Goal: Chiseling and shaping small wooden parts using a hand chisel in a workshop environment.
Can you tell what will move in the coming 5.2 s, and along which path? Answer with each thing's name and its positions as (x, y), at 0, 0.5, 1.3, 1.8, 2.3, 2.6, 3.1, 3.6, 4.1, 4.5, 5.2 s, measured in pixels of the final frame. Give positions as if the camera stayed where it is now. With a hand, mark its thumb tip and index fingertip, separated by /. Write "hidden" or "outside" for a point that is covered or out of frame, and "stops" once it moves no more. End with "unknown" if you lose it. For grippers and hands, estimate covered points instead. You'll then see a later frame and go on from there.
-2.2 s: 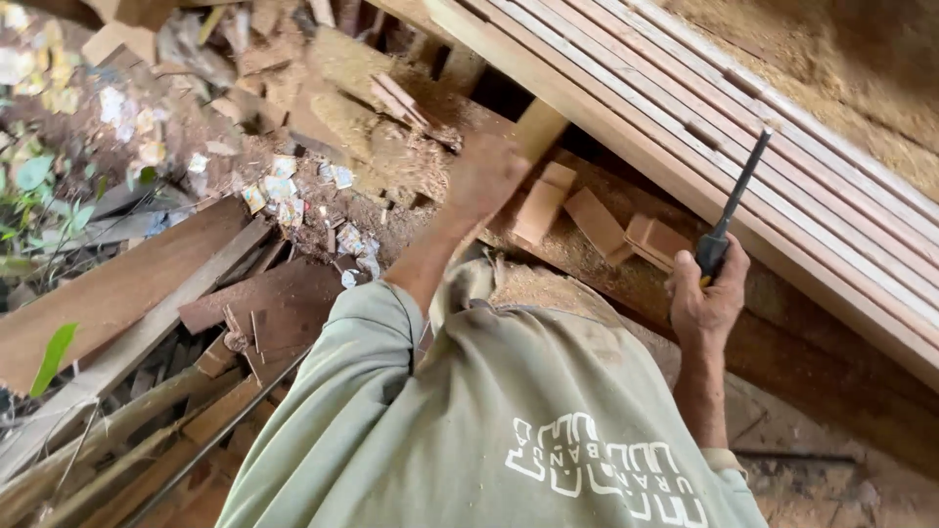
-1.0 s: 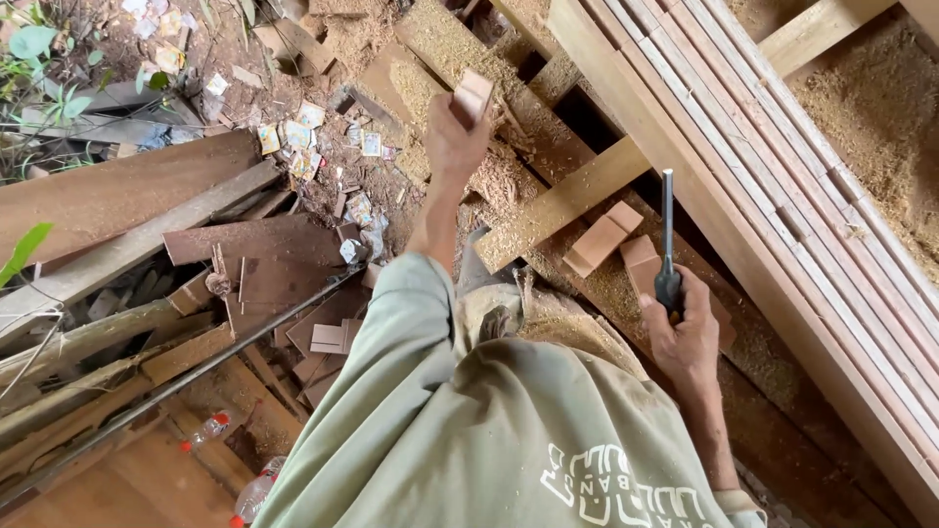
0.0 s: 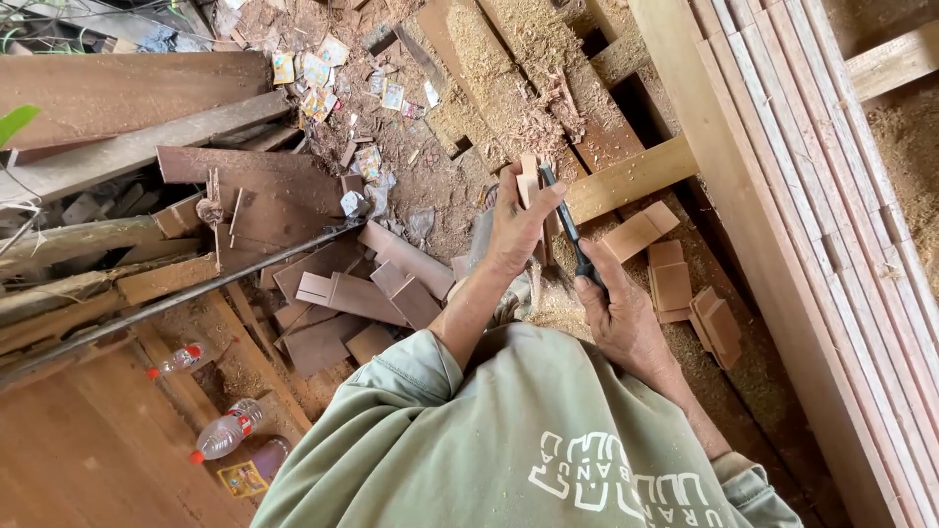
black-handled chisel: (572, 238) (568, 246) (574, 234) (574, 237) (650, 208) (612, 233) (624, 203) (603, 192) (579, 238) (574, 243) (617, 240)
small wooden block with tenons: (531, 198) (527, 206) (530, 195) (535, 191) (561, 222) (551, 216) (595, 252) (563, 218) (544, 200) (537, 201) (544, 220)
left hand: (569, 189)/(539, 169) (557, 198)/(535, 182) (563, 186)/(534, 171) (572, 184)/(534, 167) (588, 223)/(564, 207) (583, 227)/(552, 176) (604, 325)/(602, 246) (598, 249)/(564, 188) (554, 193)/(542, 180) (568, 190)/(542, 176) (568, 202)/(551, 198)
right hand: (582, 277)/(582, 238) (574, 284)/(573, 245) (586, 279)/(582, 244) (583, 277)/(579, 243) (647, 223)/(641, 204) (595, 248)/(602, 233) (602, 221)/(607, 197) (593, 218)/(607, 195) (586, 273)/(586, 235) (583, 279)/(583, 239) (626, 255)/(618, 228)

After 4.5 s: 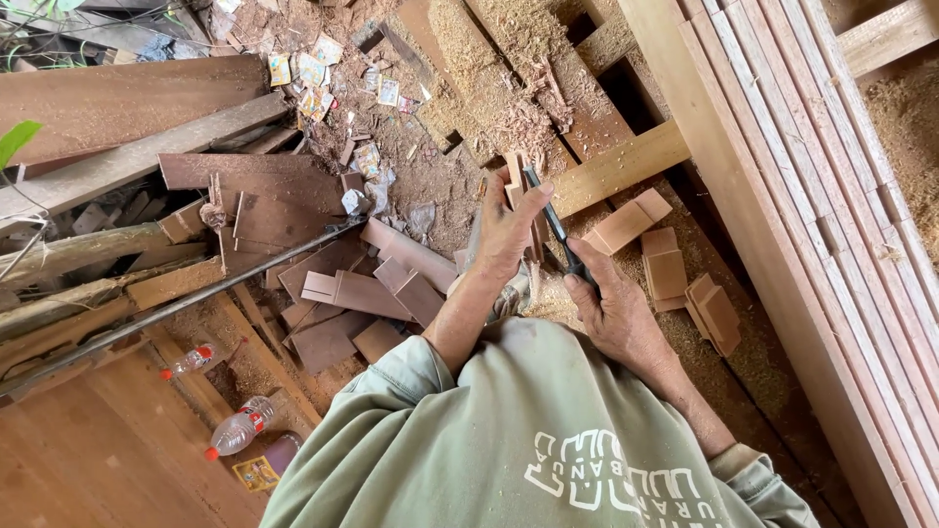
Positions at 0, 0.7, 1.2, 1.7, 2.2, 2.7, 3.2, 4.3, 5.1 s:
black-handled chisel: (562, 239) (605, 234) (568, 235) (563, 236) (637, 237) (603, 227) (596, 225) (561, 232) (585, 226)
small wooden block with tenons: (522, 198) (531, 216) (531, 191) (527, 194) (544, 223) (551, 222) (535, 215) (524, 194) (543, 199)
left hand: (552, 186)/(528, 172) (554, 197)/(539, 194) (562, 183)/(533, 172) (561, 186)/(533, 178) (574, 224)/(544, 181) (539, 211)/(547, 179) (558, 206)/(537, 179) (553, 179)/(524, 159) (570, 188)/(550, 183)
right hand: (572, 275)/(571, 235) (615, 249)/(606, 221) (581, 272)/(574, 236) (575, 273)/(570, 239) (631, 248)/(642, 220) (571, 260)/(598, 221) (580, 245)/(589, 218) (566, 276)/(565, 230) (593, 263)/(590, 222)

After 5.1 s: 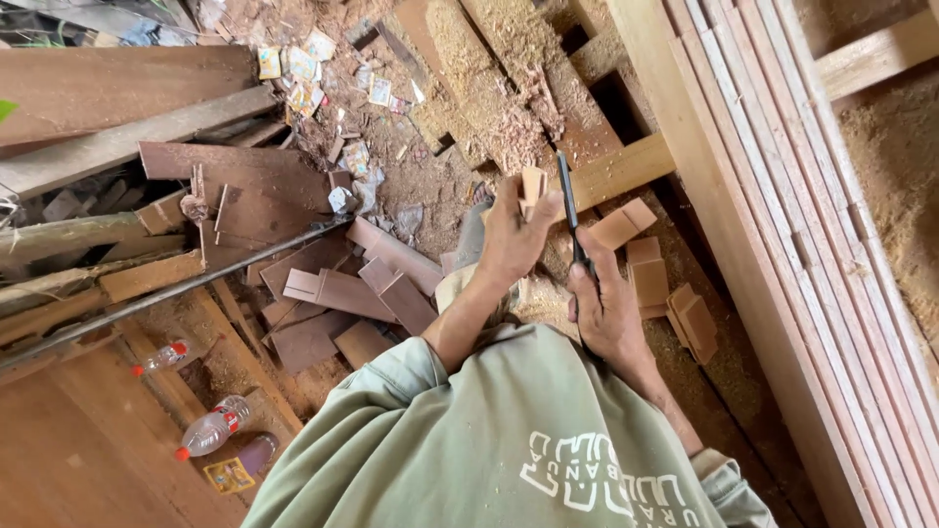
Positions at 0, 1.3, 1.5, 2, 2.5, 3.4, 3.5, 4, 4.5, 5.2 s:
black-handled chisel: (574, 229) (639, 203) (622, 231) (596, 226) (564, 229) (555, 232) (586, 222) (578, 235) (565, 234) (610, 202)
small wooden block with tenons: (534, 201) (581, 254) (543, 229) (546, 221) (528, 193) (519, 197) (553, 227) (543, 212) (529, 189) (571, 235)
left hand: (561, 191)/(540, 185) (603, 256)/(574, 229) (582, 241)/(550, 195) (541, 209)/(542, 191) (550, 184)/(522, 158) (556, 191)/(532, 172) (576, 228)/(549, 197) (565, 203)/(555, 172) (561, 182)/(526, 156) (592, 228)/(554, 197)
right hand: (581, 265)/(579, 225) (628, 237)/(639, 184) (625, 234)/(637, 205) (562, 255)/(584, 228) (553, 266)/(564, 233) (568, 266)/(562, 230) (585, 249)/(579, 214) (586, 272)/(586, 232) (572, 275)/(571, 236) (608, 233)/(608, 201)

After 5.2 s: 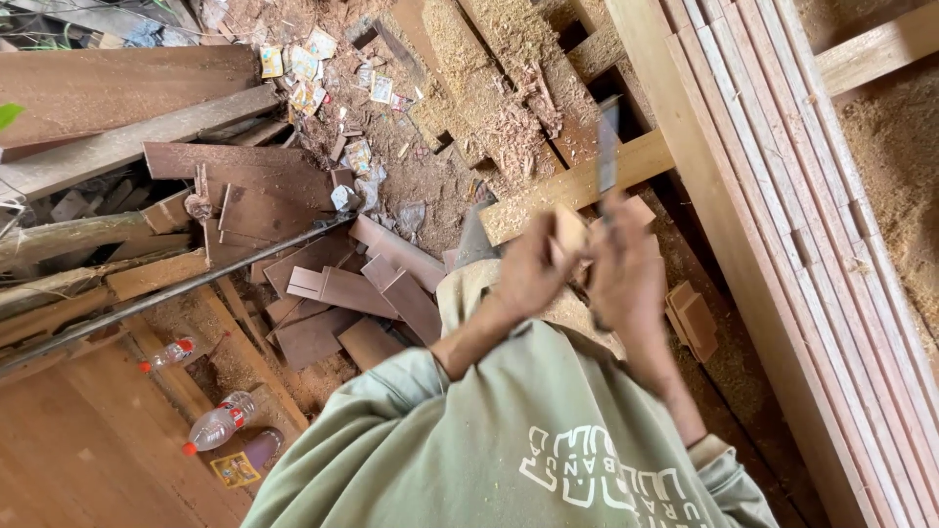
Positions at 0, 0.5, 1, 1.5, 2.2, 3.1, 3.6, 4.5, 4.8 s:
black-handled chisel: (606, 205) (603, 241) (593, 242) (562, 251) (581, 251) (547, 261) (547, 263) (545, 259) (526, 226)
small wooden block with tenons: (568, 238) (536, 218) (520, 227) (498, 202) stops
left hand: (588, 231)/(551, 200) (560, 222)/(544, 169) (514, 232)/(534, 169) (513, 220)/(486, 180) (508, 223)/(494, 182) (504, 232)/(478, 204) stops
right hand: (604, 236)/(604, 204) (602, 261)/(609, 224) (588, 265)/(604, 224) (558, 283)/(566, 246) (579, 274)/(586, 242) (558, 293)/(558, 267) (558, 295)/(556, 270) (552, 287)/(549, 261) (535, 250)/(533, 229)

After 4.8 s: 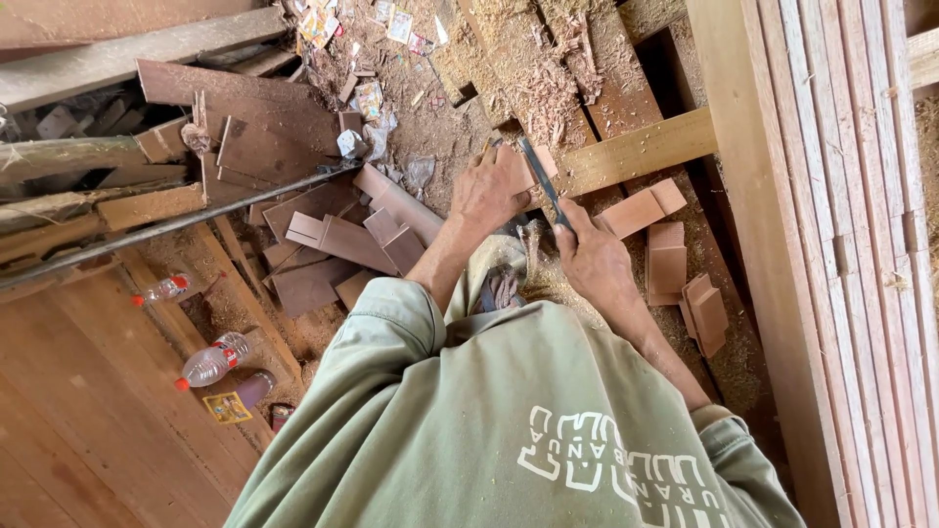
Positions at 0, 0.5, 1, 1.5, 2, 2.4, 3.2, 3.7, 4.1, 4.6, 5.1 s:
black-handled chisel: (553, 199) (638, 235) (576, 241) (566, 245) (565, 241) (564, 242) (560, 232) (558, 229) (556, 229) (550, 221) (541, 201)
small wooden block with tenons: (528, 172) (499, 197) (507, 191) stops
left hand: (530, 199)/(505, 164) (535, 213)/(505, 177) (518, 216)/(496, 185) (526, 206)/(494, 185) stops
right hand: (560, 227)/(560, 203) (625, 258)/(644, 230) (582, 275)/(583, 244) (572, 275)/(572, 245) (570, 275)/(570, 244) (571, 273)/(571, 246) (566, 263)/(564, 235) (564, 258)/(562, 230) (565, 260)/(562, 233) (558, 246)/(553, 221) (548, 226)/(545, 202)

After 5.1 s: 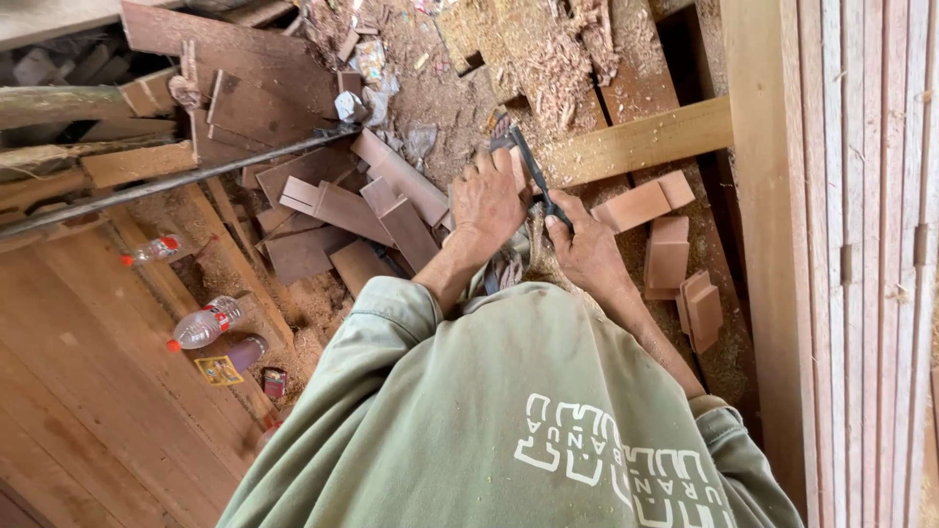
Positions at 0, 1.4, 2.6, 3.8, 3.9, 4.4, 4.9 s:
black-handled chisel: (544, 191) (572, 227) (566, 225) (551, 202) (561, 216) (558, 221) (549, 199)
left hand: (524, 191)/(497, 168) (521, 177)/(510, 143) (531, 194)/(505, 172) stops
right hand: (549, 217)/(548, 192) (569, 262)/(578, 229) (576, 261)/(576, 234) (558, 229)/(556, 203) (568, 247)/(564, 218) (566, 258)/(565, 228) (559, 225)/(554, 202)

